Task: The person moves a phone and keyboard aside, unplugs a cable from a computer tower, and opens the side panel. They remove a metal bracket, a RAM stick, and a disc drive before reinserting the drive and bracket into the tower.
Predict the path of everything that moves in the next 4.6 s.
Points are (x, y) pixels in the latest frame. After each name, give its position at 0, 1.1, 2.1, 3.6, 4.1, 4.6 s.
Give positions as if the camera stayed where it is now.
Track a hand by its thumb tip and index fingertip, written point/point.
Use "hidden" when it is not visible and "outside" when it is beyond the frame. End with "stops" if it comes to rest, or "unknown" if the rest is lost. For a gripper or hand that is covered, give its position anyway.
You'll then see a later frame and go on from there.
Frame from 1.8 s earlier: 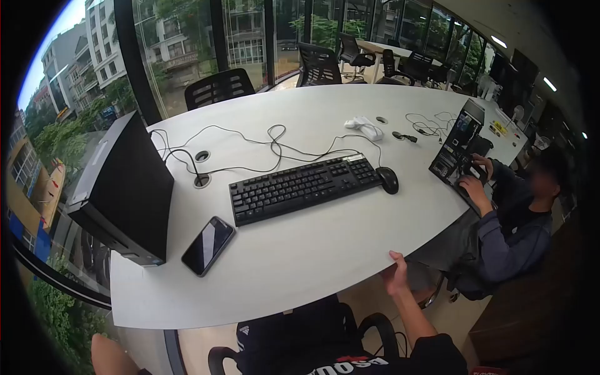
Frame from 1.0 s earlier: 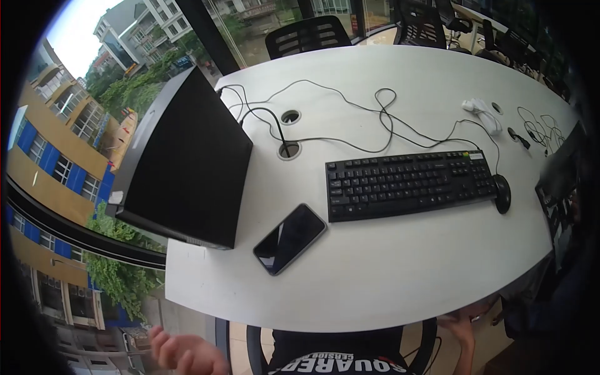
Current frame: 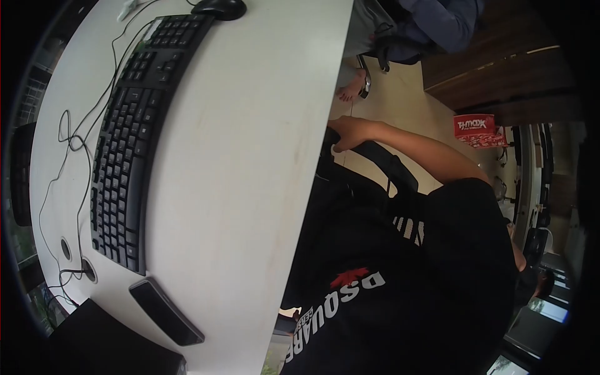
black smartphone: (166, 311) (166, 311) (166, 311) outside outside outside
left hand: (253, 291)/(233, 291) (266, 306)/(250, 305) (324, 335)/(305, 336) outside unknown
right hand: (339, 150)/(329, 130) (370, 210)/(371, 210) (358, 258)/(335, 251) (104, 7)/outside unknown

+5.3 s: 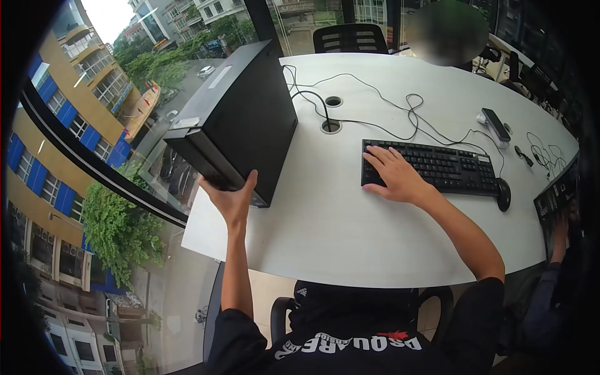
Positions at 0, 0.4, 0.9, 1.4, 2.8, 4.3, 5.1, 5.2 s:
black keyboard: (431, 169) (420, 144) stops
black computer tower: (239, 127) (227, 160) (222, 161) (225, 152) (240, 157) (238, 144) stops
thick black power cable: (315, 95) (315, 95) (315, 95) (315, 95) (315, 95) (315, 95) (354, 214) (370, 234)
left hand: (254, 172)/(214, 167) (229, 232)/(194, 215) (223, 235)/(196, 231) (178, 212)/(179, 196) (196, 118)/(212, 100) (330, 156)/(328, 159) (371, 210)/(369, 220) (373, 230)/(371, 236)
right hand: (368, 186)/(367, 155) (349, 156)/(345, 133) (295, 148)/(286, 131) (316, 171)/(311, 142) (293, 224)/(301, 213) (384, 314)/(384, 309) (379, 313)/(379, 309) (378, 316)/(377, 312)

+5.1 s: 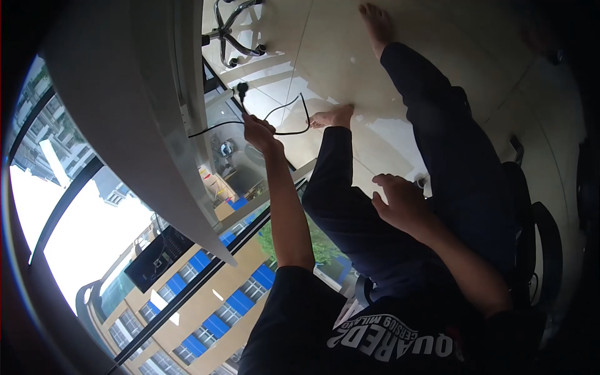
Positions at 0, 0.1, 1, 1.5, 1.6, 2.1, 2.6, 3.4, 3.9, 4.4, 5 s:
thick black power cable: (253, 122) (286, 108) (160, 208) (160, 208) (160, 208) (160, 208) (155, 216) (152, 213) (141, 228) (135, 251) (135, 251)
thin black USB cables: (157, 187) (157, 187) (157, 187) (157, 187) (157, 187) (157, 187) (157, 187) (157, 187) (157, 187) (151, 204) (153, 222)
left hand: (241, 113)/(254, 118) (280, 103)/(291, 104) (317, 76)/(315, 73) (282, 135)/(280, 120) (278, 164)/(274, 144) (177, 310)/(171, 305) (141, 292)/(140, 284) stops
right hand: (376, 197)/(377, 184) (380, 200)/(381, 187) (361, 189)/(363, 171) (228, 310)/(227, 293) (188, 314)/(191, 301) (186, 254)/(176, 250) (187, 247)/(184, 236) (187, 245)/(184, 235) (161, 237)/(156, 235) (154, 274)/(158, 266) (145, 275)/(149, 270)

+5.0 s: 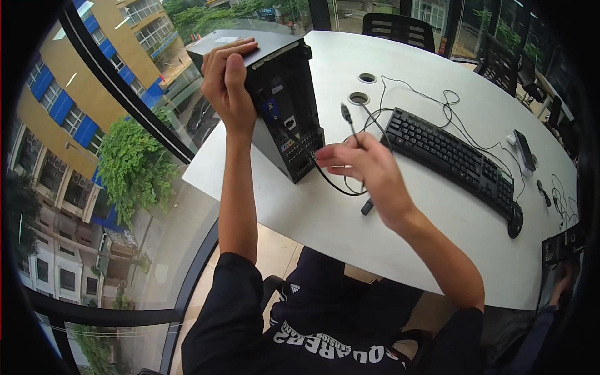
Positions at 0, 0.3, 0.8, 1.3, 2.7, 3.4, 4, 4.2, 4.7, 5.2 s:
black computer tower: (267, 103) (268, 101) (270, 101) (261, 100) (256, 111) (253, 111) (321, 110) (328, 101) (325, 102) (333, 103)
thin black USB cables: (356, 141) (337, 154) (464, 209) (450, 211) stops
computer side panel: hidden hidden hidden hidden hidden hidden (287, 123) (306, 117) (308, 117) (315, 115)
left hand: (234, 53)/(254, 46) (234, 54)/(253, 45) (235, 53)/(253, 45) (185, 82)/(195, 67) (186, 134)/(209, 129) (192, 148)/(209, 138) (309, 213)/(287, 195) (334, 206)/(307, 190) (294, 169)/(283, 137) (268, 82)/(289, 97)
right hand: (343, 143)/(340, 149) (318, 154)/(323, 152) (494, 191)/(493, 185) (479, 190)/(490, 166) (332, 162)/(362, 116) (311, 129)/(330, 123) (344, 74)/(343, 89) (354, 81)/(351, 92) (384, 201)/(382, 167) (307, 242)/(355, 196)

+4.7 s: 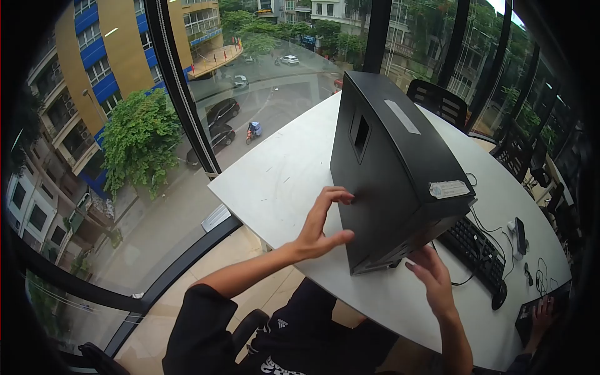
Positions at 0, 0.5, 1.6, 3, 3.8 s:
black computer tower: (394, 173) (396, 174) (356, 168) (347, 168) (346, 163)
computer side panel: (367, 178) (372, 177) (356, 181) (352, 195) (364, 298)
left hand: (354, 226)/(349, 193) (331, 127)/(341, 146) (273, 202)/(277, 217) (358, 90)/(332, 105) (359, 90)/(332, 99)
right hand: (414, 267)/(416, 238) (342, 290)/(390, 259) (410, 210)/(408, 200) (327, 175)/(362, 163) (354, 332)/(369, 312)

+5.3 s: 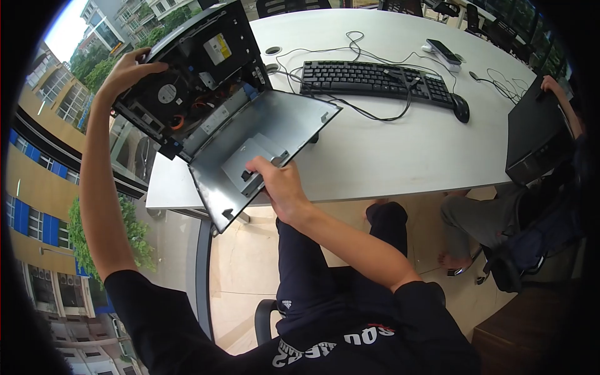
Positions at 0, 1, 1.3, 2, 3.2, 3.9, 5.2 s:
computer side panel: (258, 155) (269, 160) (274, 162) (256, 168) (267, 161) (283, 139) (283, 139)
left hand: (163, 66)/(151, 50) (164, 69)/(147, 59) (162, 66)/(144, 51) (255, 216)/(237, 175) (280, 210)/(265, 174) (274, 151)/(257, 124) (188, 69)/(184, 77)
right hand: (250, 163)/(251, 168) (281, 171)/(283, 166) (284, 181)/(284, 174) (259, 221)/(256, 218) (353, 112)/(348, 107) (362, 106)/(353, 102) (365, 113)/(358, 109)

